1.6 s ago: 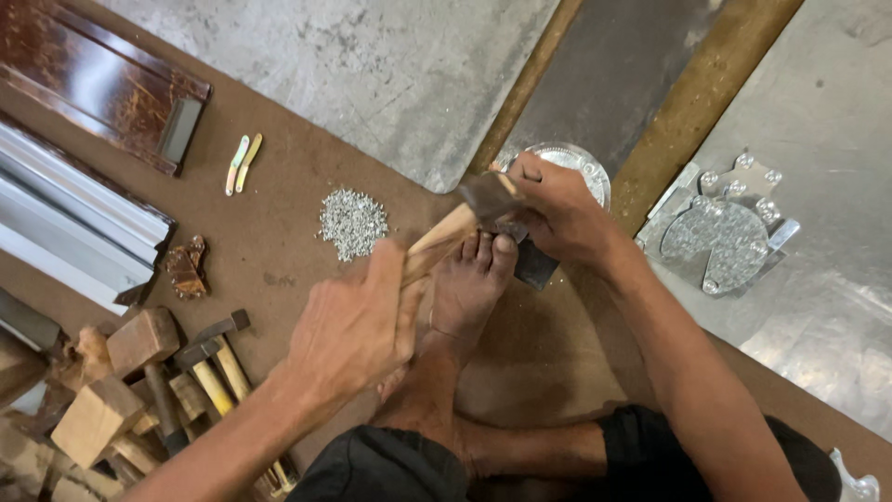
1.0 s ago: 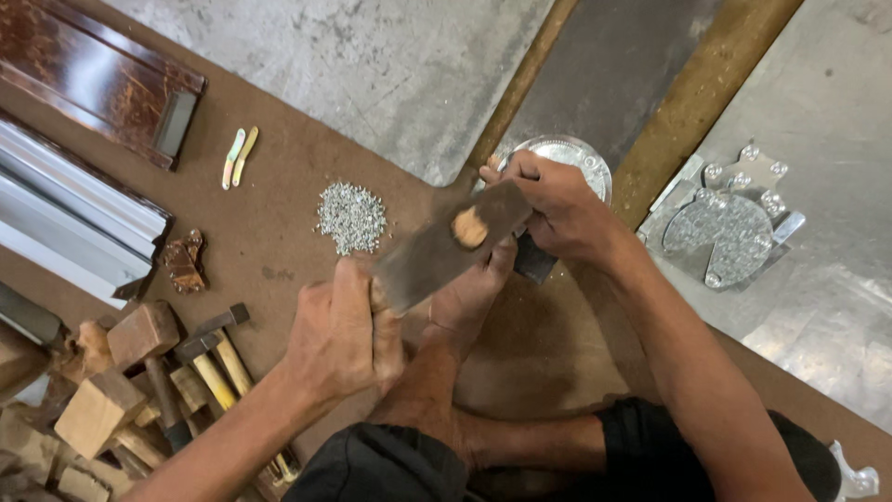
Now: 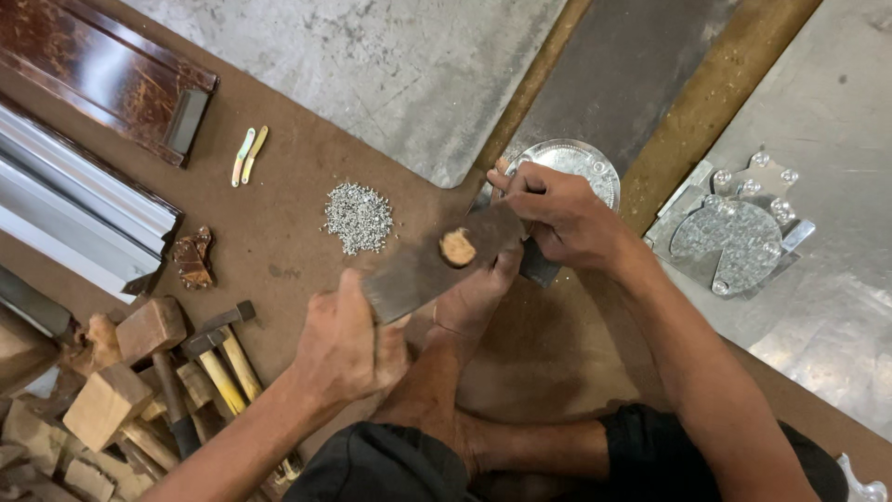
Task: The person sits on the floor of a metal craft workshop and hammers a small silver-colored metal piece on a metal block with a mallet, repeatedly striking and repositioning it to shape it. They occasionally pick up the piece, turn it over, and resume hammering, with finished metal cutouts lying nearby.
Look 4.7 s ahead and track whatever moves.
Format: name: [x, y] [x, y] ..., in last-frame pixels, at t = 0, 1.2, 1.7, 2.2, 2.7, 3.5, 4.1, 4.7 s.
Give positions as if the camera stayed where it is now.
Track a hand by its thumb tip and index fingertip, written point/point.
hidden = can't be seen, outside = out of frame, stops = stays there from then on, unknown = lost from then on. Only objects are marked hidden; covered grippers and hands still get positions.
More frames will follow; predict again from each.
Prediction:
wooden-handled steel hammer: [425, 272] [466, 182] [462, 193] [452, 205] [448, 227] [447, 227] [431, 288] [445, 245]
dark steel punch: hidden [530, 159] hidden hidden hidden hidden [510, 163] hidden
left hand: [412, 301]/[386, 280] [450, 238]/[434, 178] [437, 250]/[424, 190] [431, 258]/[416, 202] [435, 274]/[419, 224] [423, 282]/[404, 252] [420, 294]/[402, 263] [422, 300]/[401, 280]
right hand: [528, 218]/[493, 210] [521, 160]/[536, 156] [522, 168]/[524, 156] [525, 177]/[525, 166] [537, 185]/[516, 174] [523, 193]/[510, 171] [528, 200]/[511, 192] [535, 203]/[499, 190]

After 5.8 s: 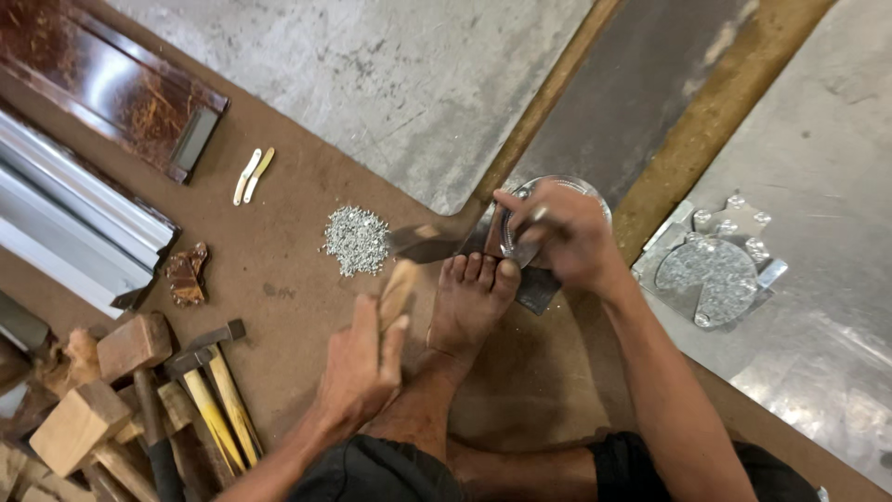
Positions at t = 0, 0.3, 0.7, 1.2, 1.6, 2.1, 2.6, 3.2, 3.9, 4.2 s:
wooden-handled steel hammer: [400, 283] [413, 299] [396, 337] [396, 337] [396, 337] [406, 309] [369, 300] [450, 256] [439, 259] [429, 285]
dark steel punch: [531, 226] [682, 181] [663, 201] [610, 211] [643, 178] [527, 199] [525, 217] hidden hidden hidden
notched silver metal disc: [557, 206] [557, 206] [571, 227] [528, 212] [518, 213] [509, 195] stops
left hand: [402, 327]/[384, 310] [411, 307]/[397, 290] [504, 227]/[522, 177] [492, 195]/[489, 184] [462, 206]/[461, 191] [497, 279]/[505, 264] [372, 338]/[356, 304] [397, 295]/[409, 251] [397, 301]/[396, 260] [393, 308]/[398, 264]
right hand: [523, 221]/[518, 216] [631, 155]/[620, 159] [621, 194]/[625, 194] [577, 196]/[585, 187] [625, 170]/[616, 173] [513, 207]/[512, 208] [514, 226]/[512, 215] [524, 224]/[503, 206] [519, 235]/[519, 226] [512, 231]/[509, 223]

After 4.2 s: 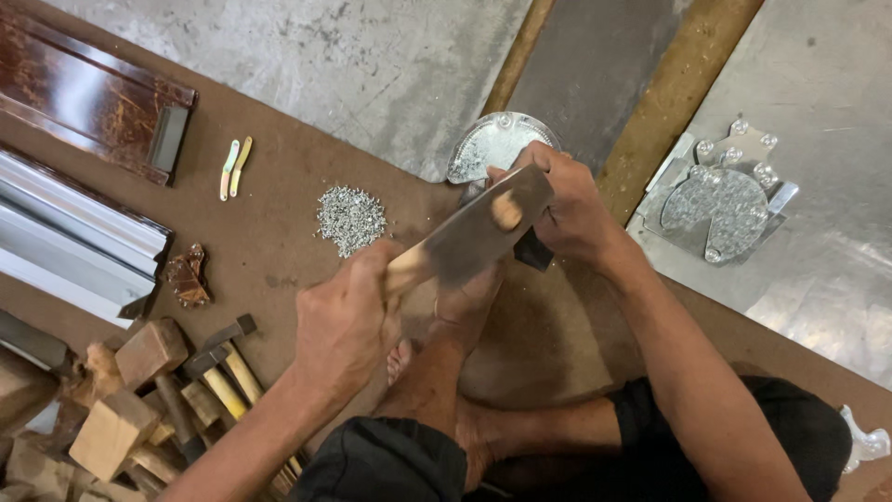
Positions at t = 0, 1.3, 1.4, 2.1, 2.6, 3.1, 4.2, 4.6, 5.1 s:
wooden-handled steel hammer: [429, 257] [442, 286] [450, 234] [442, 248] [443, 237] [436, 233] [375, 331] [375, 331] [390, 307]
dark steel punch: hidden hidden hidden hidden hidden hidden [631, 138] [601, 160] [540, 172]
notched silver metal disc: [499, 151] [499, 151] [499, 151] [499, 151] [499, 151] [499, 151] [543, 149] [526, 173] [523, 162]
left hand: [396, 284]/[394, 238] [408, 289]/[390, 233] [406, 291]/[402, 237] [394, 294]/[401, 240] [396, 296]/[398, 244] [397, 290]/[390, 259] [490, 167]/[489, 152] [478, 170]/[471, 156] [497, 240]/[502, 214]
right hand: [507, 189]/[504, 181] [496, 196]/[508, 185] [505, 189]/[503, 179] [516, 195]/[505, 183] [511, 199]/[506, 187] [521, 193]/[518, 193] [580, 135]/[597, 124] [561, 166]/[589, 145] [531, 177]/[530, 171]

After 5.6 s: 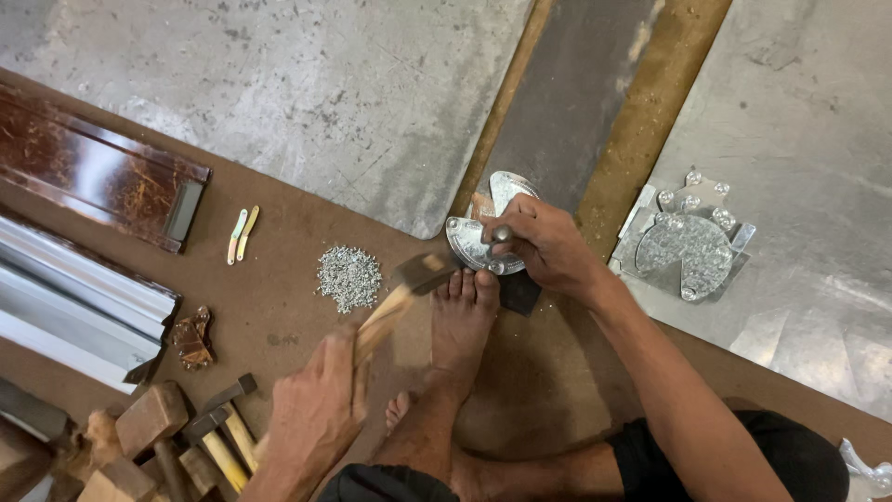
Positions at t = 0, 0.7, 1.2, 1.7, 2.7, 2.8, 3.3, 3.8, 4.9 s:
wooden-handled steel hammer: [386, 314] [425, 313] [432, 290] [423, 340] [386, 379] [386, 379] [386, 379] [360, 330] [437, 255]
dark steel punch: [502, 236] hidden hidden hidden [584, 200] [580, 213] [621, 187] [517, 215] [503, 228]
left hand: [361, 368]/[349, 334] [403, 336]/[390, 291] [397, 332]/[384, 291] [409, 350]/[388, 312] [469, 234]/[456, 217] [471, 219]/[460, 205] [399, 274]/[393, 258] [481, 288]/[480, 263] [405, 294]/[410, 252]
right hand: [502, 238]/[492, 233] [503, 243]/[495, 228] [514, 228]/[502, 222] [499, 255]/[499, 238] [537, 205]/[557, 197] [536, 215]/[560, 208] [588, 183]/[594, 187] [503, 233]/[504, 228] [503, 234]/[506, 227]

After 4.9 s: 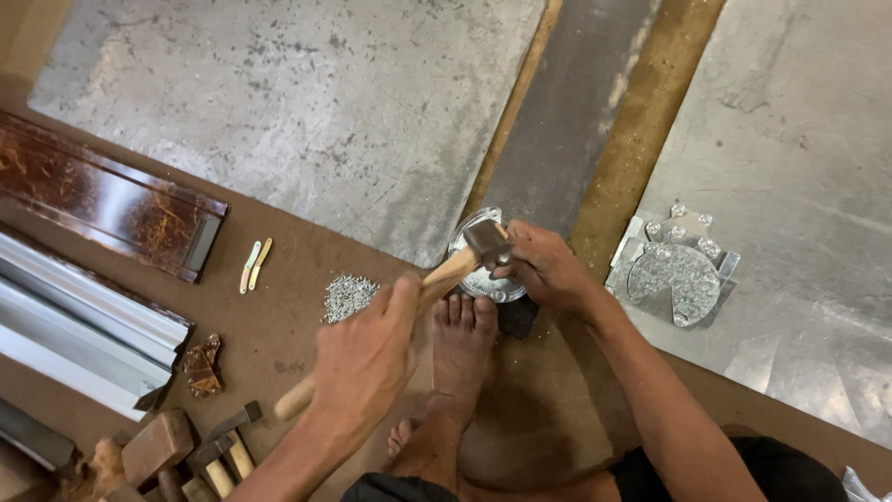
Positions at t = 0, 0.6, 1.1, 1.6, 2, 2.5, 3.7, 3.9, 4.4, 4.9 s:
wooden-handled steel hammer: [438, 283] [435, 308] [380, 325] [404, 364] [400, 347] [395, 409] stops
dark steel punch: [502, 259] [514, 243] [527, 226] [573, 255] [866, 430] [793, 360] [602, 260] [594, 274] [601, 215] [512, 212]
notched silver metal disc: [486, 265] [486, 265] [486, 265] [540, 275] [820, 380] [820, 402] [810, 399] stops
notched silver metal disc: [673, 280] [673, 280] [673, 280] [673, 280] [673, 280] [673, 280] [542, 251] [537, 259] [526, 269] [520, 271]
left hand: [408, 322]/[413, 281] [399, 340]/[400, 309] [384, 368]/[365, 353] [462, 338]/[452, 319] [406, 334]/[392, 315] [430, 269]/[430, 248] [491, 264]/[483, 231] [491, 271]/[484, 235] [476, 276]/[490, 260] [438, 297]/[440, 268]
right hand: [502, 264]/[505, 259] [499, 269]/[492, 256] [518, 235]/[517, 232] [576, 277]/[570, 255] [853, 414]/[853, 401] [766, 341]/[759, 339] [559, 255]/[586, 245] [555, 264]/[587, 269] [591, 218]/[601, 205] [514, 218]/[502, 215]

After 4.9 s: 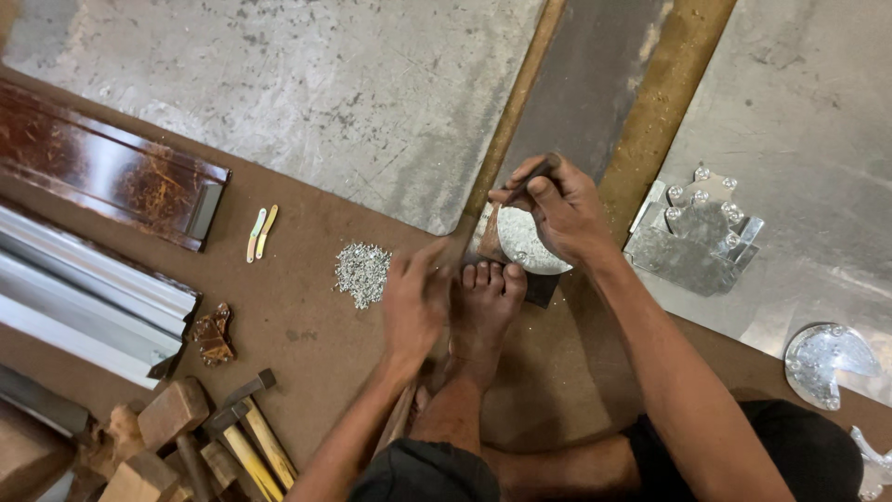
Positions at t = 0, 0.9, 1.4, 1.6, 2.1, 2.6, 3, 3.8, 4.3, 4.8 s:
wooden-handled steel hammer: [399, 416] [444, 237] [456, 227] [446, 228] [447, 233] [448, 239] [448, 248] [437, 257] [436, 262] [431, 273]
dark steel punch: [527, 176] hidden hidden [502, 202] [504, 207] [505, 216] [503, 219] [497, 224] [498, 231] [498, 238]
left hand: [449, 264]/[451, 234] [507, 266]/[507, 250] [480, 263]/[481, 234] [399, 296]/[400, 254] [408, 293]/[409, 250] [411, 297]/[409, 260] [408, 309]/[409, 277] [405, 317]/[401, 279] [406, 322]/[396, 285] [402, 330]/[391, 302]
right hand: [529, 182]/[516, 179] [502, 205]/[507, 196] [504, 202]/[497, 194] [499, 211]/[498, 197] [505, 211]/[496, 196] [507, 212]/[495, 201] [502, 219]/[493, 211] [504, 224]/[494, 221] [505, 232]/[492, 222] [500, 236]/[490, 233]

